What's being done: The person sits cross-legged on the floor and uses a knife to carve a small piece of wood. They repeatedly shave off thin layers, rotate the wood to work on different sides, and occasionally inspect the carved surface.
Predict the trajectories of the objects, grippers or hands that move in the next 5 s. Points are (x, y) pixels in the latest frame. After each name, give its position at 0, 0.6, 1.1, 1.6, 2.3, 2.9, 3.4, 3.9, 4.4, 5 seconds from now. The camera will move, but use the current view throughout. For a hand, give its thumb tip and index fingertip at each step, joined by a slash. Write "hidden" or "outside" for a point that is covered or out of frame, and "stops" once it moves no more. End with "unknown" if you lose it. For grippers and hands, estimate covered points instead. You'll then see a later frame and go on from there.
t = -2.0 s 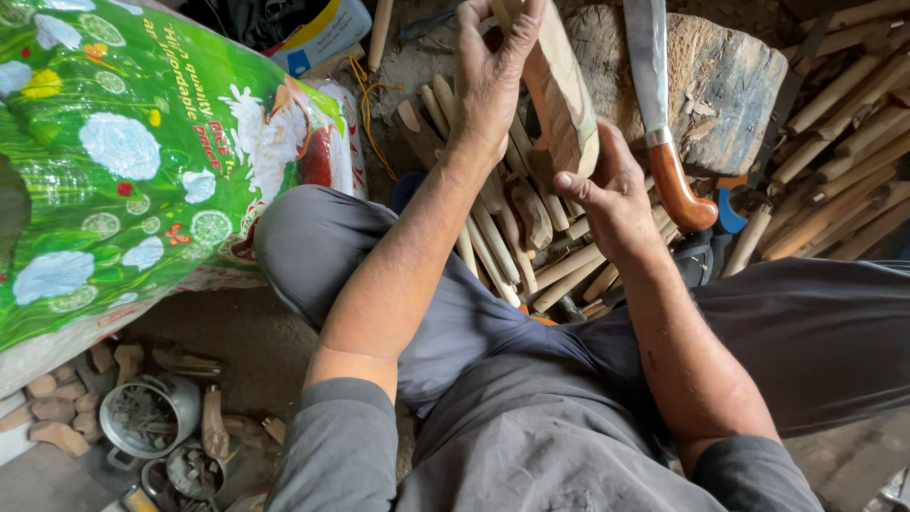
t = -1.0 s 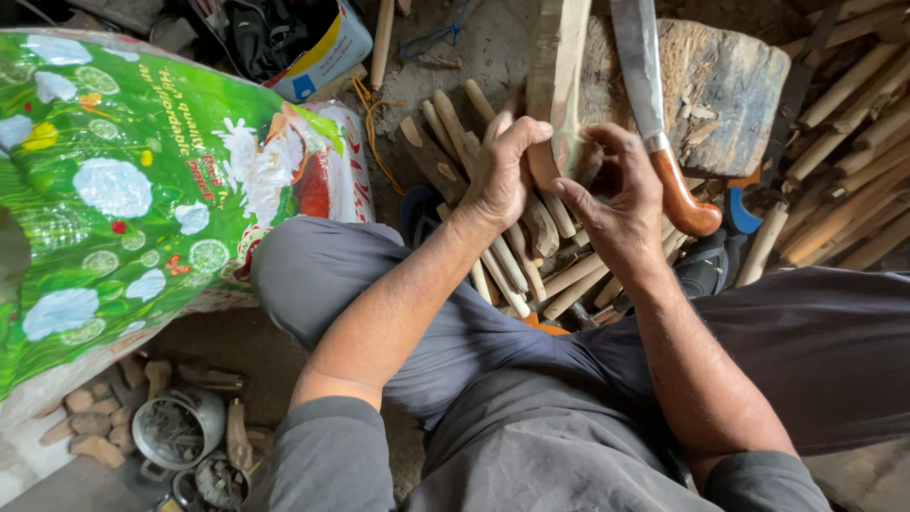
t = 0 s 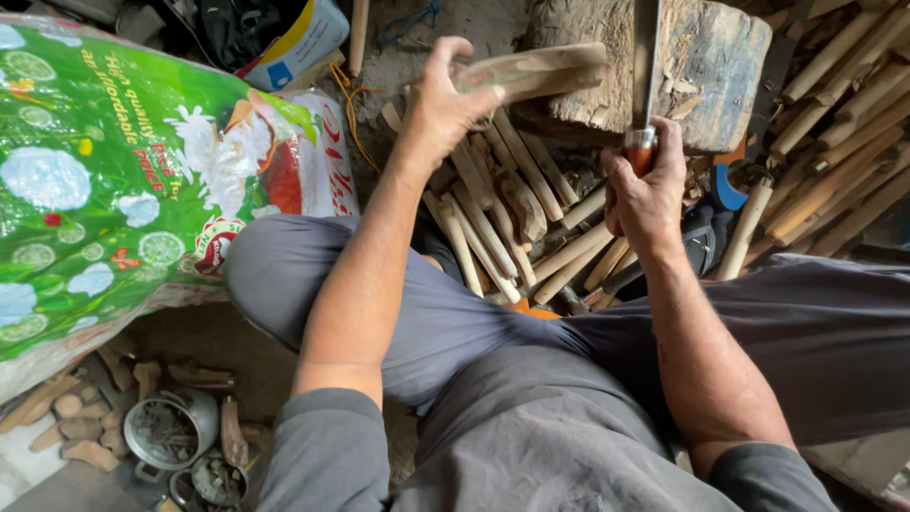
curved carved wood piece: (529, 74) (523, 67) (514, 90) (510, 86) (517, 94) (523, 101) (516, 99) (525, 104) (524, 105) (523, 96)
large knife with orange-brown handle: (643, 97) (625, 79) (606, 106) (606, 106) (621, 99) (595, 109) (577, 119) (582, 132) (590, 124) (597, 109)
left hand: (501, 93)/(472, 45) (460, 53)/(457, 14) (414, 36)/(465, 25) (516, 141)/(529, 89) (509, 149)/(497, 119) (519, 145)/(500, 114) (503, 124)/(494, 94) (496, 115)/(504, 101) (501, 121)/(499, 93) (521, 117)/(508, 82)
right hand: (610, 158)/(636, 137) (619, 150)/(655, 100) (507, 185)/(550, 117) (522, 184)/(544, 140) (602, 168)/(616, 155) (584, 186)/(601, 179) (584, 193)/(598, 185) (585, 196)/(602, 184) (591, 186)/(604, 178) (594, 176)/(602, 169)

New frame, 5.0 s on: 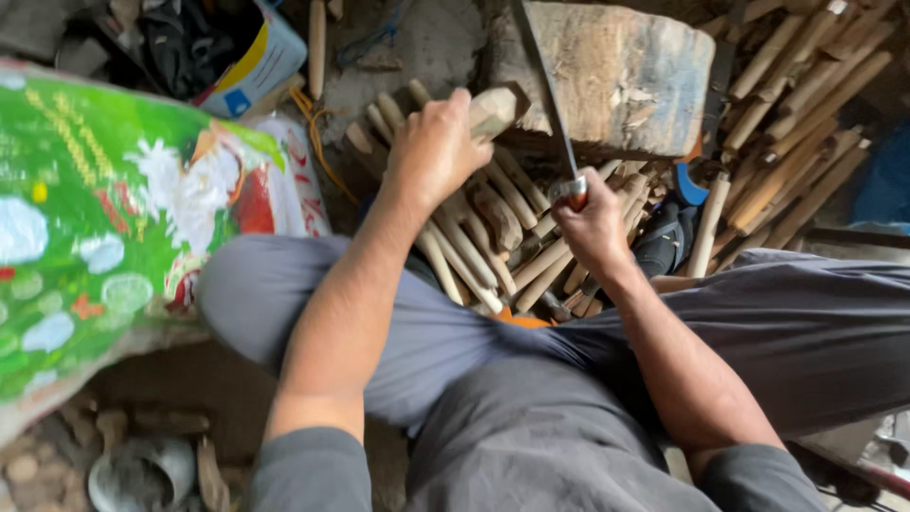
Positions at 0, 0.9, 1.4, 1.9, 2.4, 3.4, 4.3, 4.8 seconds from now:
curved carved wood piece: (485, 114) (483, 117) (487, 120) (489, 119) (479, 137) (483, 139) (473, 119) (486, 118)
large knife with orange-brown handle: (556, 121) (540, 117) (569, 122) (567, 119) (579, 119) (571, 120) (579, 87) (575, 87)
left hand: (484, 134)/(469, 102) (489, 147)/(479, 120) (495, 143)/(473, 107) (499, 149)/(479, 111) (501, 152)/(485, 105) (516, 131)/(484, 74) (451, 82)/(493, 110) (452, 96)/(491, 72)
right hand: (561, 185)/(568, 177) (547, 182)/(558, 178) (570, 189)/(574, 177) (569, 178)/(575, 181) (574, 186)/(588, 188) (581, 173)/(594, 173) (590, 167)/(614, 139) (590, 166)/(615, 128)

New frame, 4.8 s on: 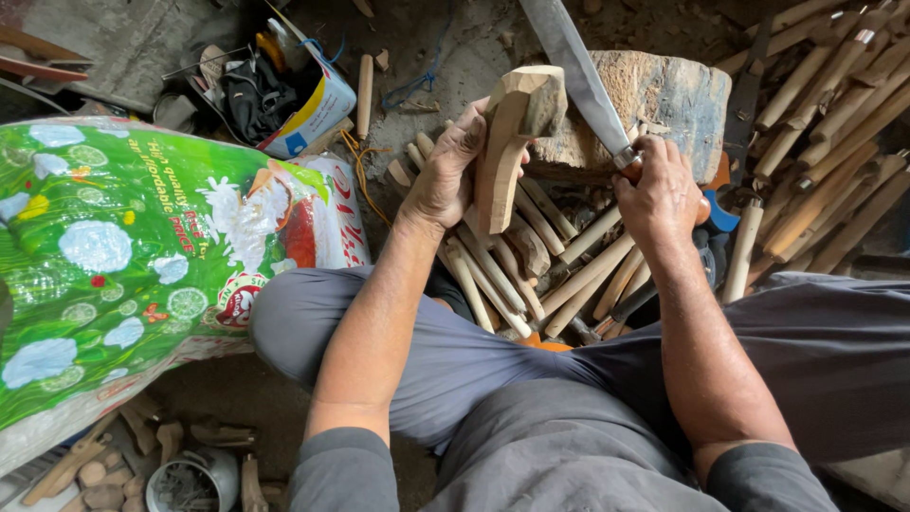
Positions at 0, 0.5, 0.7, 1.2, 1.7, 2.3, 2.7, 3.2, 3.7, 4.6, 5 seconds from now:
curved carved wood piece: (509, 139) (511, 157) (514, 149) (511, 147) (518, 122) (520, 101) (527, 81) (491, 91) (465, 86) (496, 106) (508, 108)
large knife with orange-brown handle: (597, 108) (611, 114) (616, 112) (608, 124) (580, 141) (683, 122) (810, 88) (745, 78) (698, 86) (562, 141) (573, 144)
log chopping block: (634, 114) (634, 114) (634, 114) (634, 114) (634, 114) (634, 114) (623, 100) (599, 99) (564, 151) (533, 147) (533, 147)
left hand: (477, 120)/(515, 98) (511, 166)/(526, 121) (504, 143)/(530, 125) (530, 170)/(514, 138) (477, 142)/(474, 133) (501, 147)/(492, 115) (553, 65)/(550, 79) (513, 86)/(500, 82) (476, 134)/(452, 91) (467, 137)/(477, 108) (480, 130)/(486, 100)
right hand: (617, 183)/(642, 145) (598, 184)/(612, 175) (599, 181)/(612, 177) (588, 196)/(602, 191) (588, 203)/(595, 199) (662, 155)/(672, 166) (743, 128)/(760, 128) (698, 105)/(714, 105) (661, 136)/(687, 143) (558, 213)/(571, 214) (575, 206)/(576, 197)

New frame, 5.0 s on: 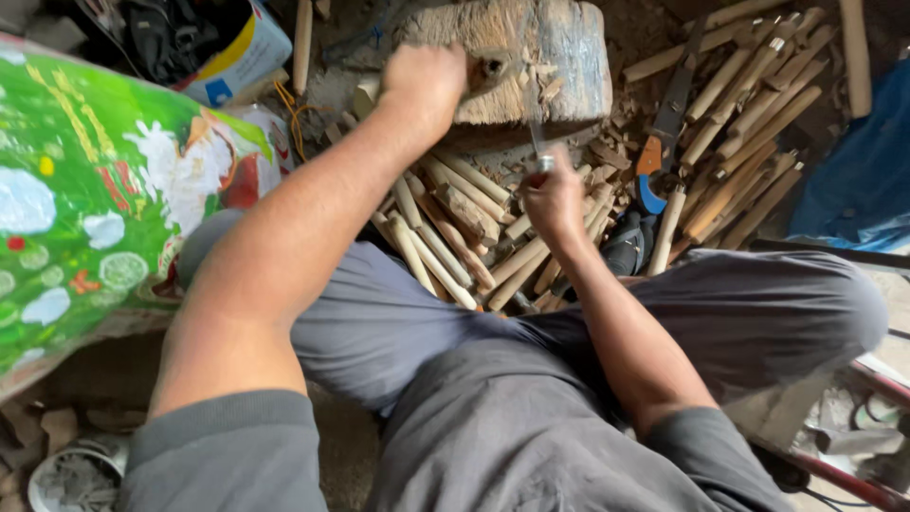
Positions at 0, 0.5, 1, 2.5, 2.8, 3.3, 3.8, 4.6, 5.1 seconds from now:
curved carved wood piece: (469, 74) (477, 89) (475, 86) (475, 107) (463, 130) (469, 107) (477, 104) (471, 96) (492, 100)
large knife with orange-brown handle: (535, 114) (684, 104) (695, 100) (585, 98) (503, 127) (513, 119) (526, 119) (522, 112) (526, 108)
left hand: (440, 95)/(447, 63) (433, 113)/(444, 66) (428, 110)/(449, 61) (440, 139)/(440, 95) (441, 140)/(450, 123) (442, 138)/(445, 124) (447, 139)/(448, 120) (462, 141)/(437, 114) (500, 153)/(474, 102)
right hand: (535, 178)/(536, 168) (576, 160)/(586, 165) (584, 160)/(597, 164) (548, 170)/(568, 176) (515, 197)/(518, 186) (507, 195)/(511, 173) (520, 198)/(521, 188) (515, 202)/(524, 197) (516, 204)/(528, 200)

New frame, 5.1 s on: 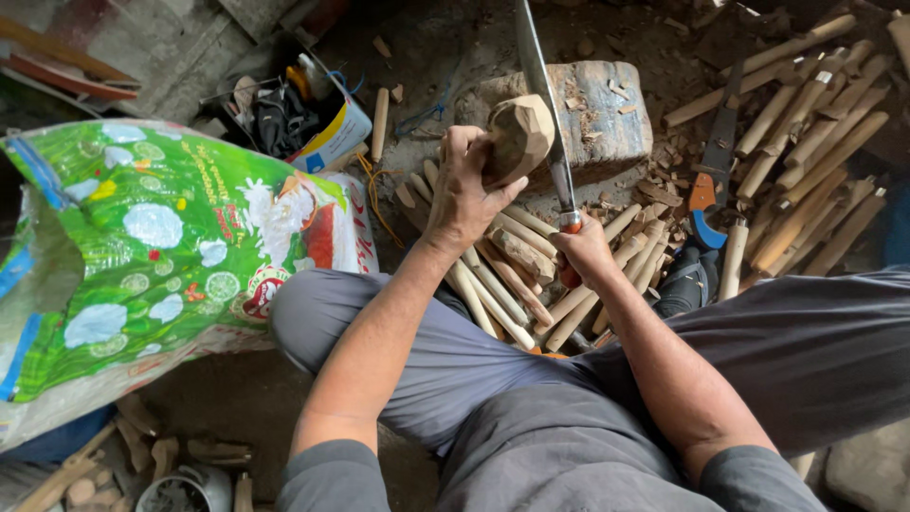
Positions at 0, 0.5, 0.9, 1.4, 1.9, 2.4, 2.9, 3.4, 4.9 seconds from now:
curved carved wood piece: (515, 139) (505, 149) (501, 159) (493, 174) (491, 197) (499, 170) (489, 151) (494, 132) (535, 144)
large knife with orange-brown handle: (555, 149) (555, 148) (568, 148) (562, 151) (546, 166) (559, 154) (561, 127) (523, 146) (425, 107)
left hand: (526, 183)/(499, 141) (495, 171)/(502, 133) (520, 173)/(500, 141) (512, 178)/(486, 161) (512, 185)/(479, 154) (516, 185)/(483, 157) (481, 144)/(496, 142) (472, 144)/(485, 110) (531, 176)/(524, 129)
right hand: (551, 236)/(561, 232) (548, 236)/(559, 231) (559, 234)/(566, 222) (556, 219)/(569, 219) (556, 219)/(562, 216) (567, 216)/(571, 209) (574, 192)/(593, 175) (556, 201)/(568, 172) (528, 221)/(533, 164)

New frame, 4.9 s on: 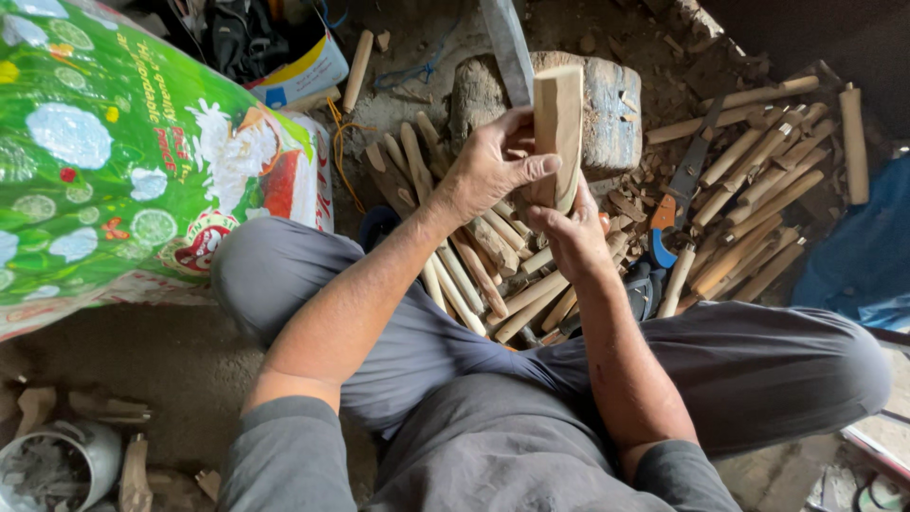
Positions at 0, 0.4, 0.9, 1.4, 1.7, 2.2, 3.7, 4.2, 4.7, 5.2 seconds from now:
curved carved wood piece: (557, 135) (561, 154) (528, 135) (548, 111) (546, 92) (567, 149) (477, 129) (468, 134) (482, 131) (483, 124)
large knife with orange-brown handle: (518, 85) (518, 85) (518, 85) (518, 85) (518, 85) (518, 85) (560, 156) (525, 147) (544, 135) (538, 135)
left hand: (551, 168)/(547, 117) (564, 191)/(563, 126) (521, 123)/(512, 85) (546, 169)/(543, 125) (520, 136)/(526, 100) (524, 152)/(548, 140) (463, 161)/(457, 127) (470, 154)/(460, 126) (468, 153)/(457, 128) (468, 146)/(460, 116)
right hand: (534, 213)/(546, 155) (530, 205)/(550, 157) (516, 231)/(543, 161) (511, 200)/(567, 152) (567, 187)/(580, 150) (624, 165)/(624, 135) (536, 217)/(548, 216) (517, 214)/(528, 211) (531, 198)/(540, 189) (530, 201)/(533, 189)

